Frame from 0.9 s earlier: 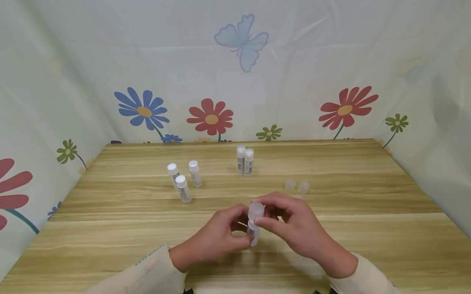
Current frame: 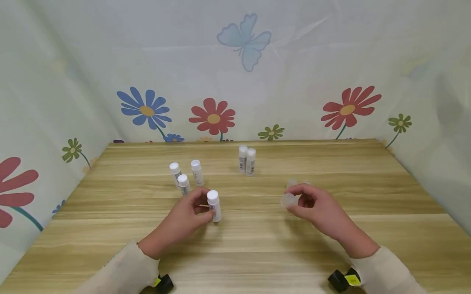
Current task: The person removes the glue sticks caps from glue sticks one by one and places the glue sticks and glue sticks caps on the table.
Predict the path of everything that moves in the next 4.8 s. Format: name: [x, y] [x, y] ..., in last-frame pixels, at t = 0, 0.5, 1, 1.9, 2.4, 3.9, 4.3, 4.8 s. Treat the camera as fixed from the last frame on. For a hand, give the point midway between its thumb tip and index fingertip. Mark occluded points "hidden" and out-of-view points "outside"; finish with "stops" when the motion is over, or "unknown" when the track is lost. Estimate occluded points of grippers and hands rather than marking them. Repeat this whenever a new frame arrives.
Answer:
white glue stick: [214, 206] [190, 201] [184, 203] stops
translucent glue stick cap: [288, 201] [305, 209] stops
left hand: [220, 203] [198, 198] [190, 200] [191, 198] [194, 187] [246, 161] [245, 156] [247, 155]
right hand: [288, 199] [306, 208] stops

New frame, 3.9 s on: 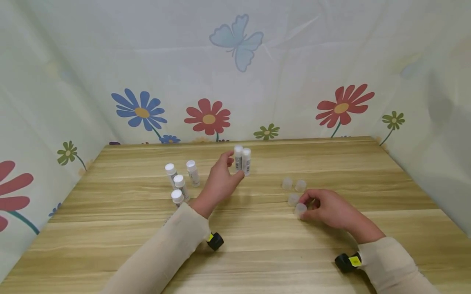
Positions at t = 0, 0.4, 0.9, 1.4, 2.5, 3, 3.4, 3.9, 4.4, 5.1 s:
white glue stick: [238, 161] [238, 160] [238, 160] [237, 160] [252, 174] [257, 207] [258, 227] [257, 235] [256, 235] [252, 229]
translucent glue stick cap: [238, 149] [238, 149] [238, 150] [237, 150] [252, 160] [258, 194] [259, 213] [257, 222] [258, 222] [270, 208]
left hand: [241, 161] [241, 156] [243, 154] [241, 154] [256, 169] [262, 201] [264, 221] [262, 229] [262, 229] [258, 223]
right hand: [302, 209] [302, 209] [302, 209] [302, 209] [292, 195] [281, 201] [269, 216] [259, 222] [259, 221] [272, 205]

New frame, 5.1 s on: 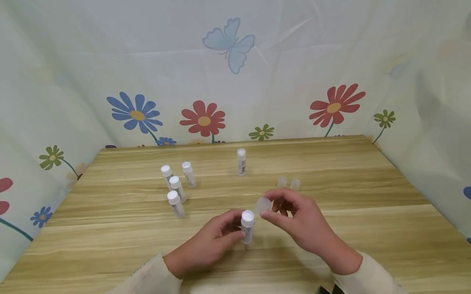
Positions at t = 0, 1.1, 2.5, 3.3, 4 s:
white glue stick: [247, 228] [205, 194] hidden [204, 193] [204, 193]
translucent glue stick cap: [263, 207] [284, 208] stops
left hand: [253, 222] [210, 189] [227, 158] [244, 160] [245, 158]
right hand: [266, 204] [285, 206] stops

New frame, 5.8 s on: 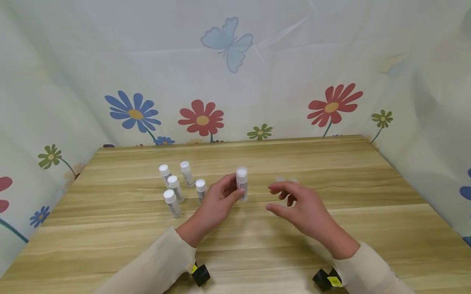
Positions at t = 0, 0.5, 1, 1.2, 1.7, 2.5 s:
white glue stick: [242, 186] [247, 210] [250, 222] [250, 223] [251, 228] [226, 218]
translucent glue stick cap: [241, 173] [248, 197] [250, 209] [250, 210] [254, 208] [279, 200]
left hand: [248, 180] [253, 203] [258, 216] [258, 217] [259, 219] [232, 211]
right hand: [270, 197] [257, 203] [253, 209] [253, 209] [256, 206] [281, 198]

